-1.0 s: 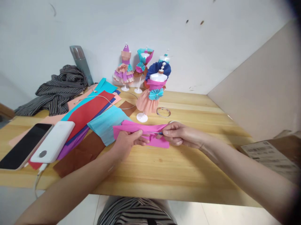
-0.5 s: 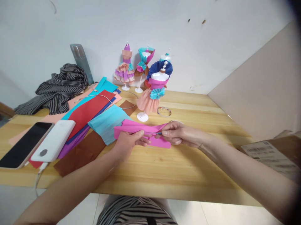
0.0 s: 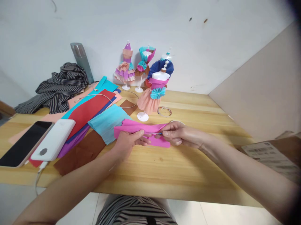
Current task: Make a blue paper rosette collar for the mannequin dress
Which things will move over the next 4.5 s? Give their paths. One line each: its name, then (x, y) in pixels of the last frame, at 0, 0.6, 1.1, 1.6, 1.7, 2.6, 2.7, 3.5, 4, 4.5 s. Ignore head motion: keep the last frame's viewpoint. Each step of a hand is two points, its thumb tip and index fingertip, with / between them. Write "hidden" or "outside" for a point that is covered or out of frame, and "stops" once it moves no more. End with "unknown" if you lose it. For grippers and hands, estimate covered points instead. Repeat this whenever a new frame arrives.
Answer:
left hand: (147, 130)/(149, 133) (147, 130)/(149, 134) (146, 130)/(149, 134) (149, 132)/(149, 136) (149, 133)/(149, 137) (150, 136)/(150, 142) (150, 136)/(150, 143) (155, 132)/(153, 139) (159, 134)/(153, 142) (156, 136)/(152, 143)
right hand: (161, 134)/(173, 139) (161, 135)/(173, 138) (162, 133)/(173, 137) (162, 133)/(169, 137) (162, 134)/(169, 137) (161, 134)/(173, 136) (161, 134)/(172, 137) (168, 133)/(179, 136) (168, 134)/(176, 139) (164, 135)/(173, 138)

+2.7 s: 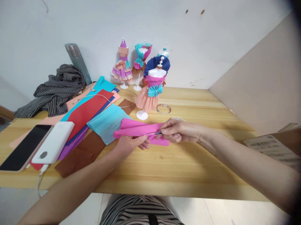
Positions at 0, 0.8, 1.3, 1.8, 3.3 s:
small dark-handled scissors: (159, 133) (164, 130) (164, 132) (161, 132) (170, 137)
left hand: (149, 134)/(149, 141) (153, 131)/(152, 138) (157, 132)/(153, 140) (155, 134)/(151, 142) (150, 132)/(147, 140)
right hand: (160, 133)/(171, 135) (166, 131)/(178, 134) (167, 132)/(175, 137) (162, 133)/(172, 135) (167, 141)/(170, 143)

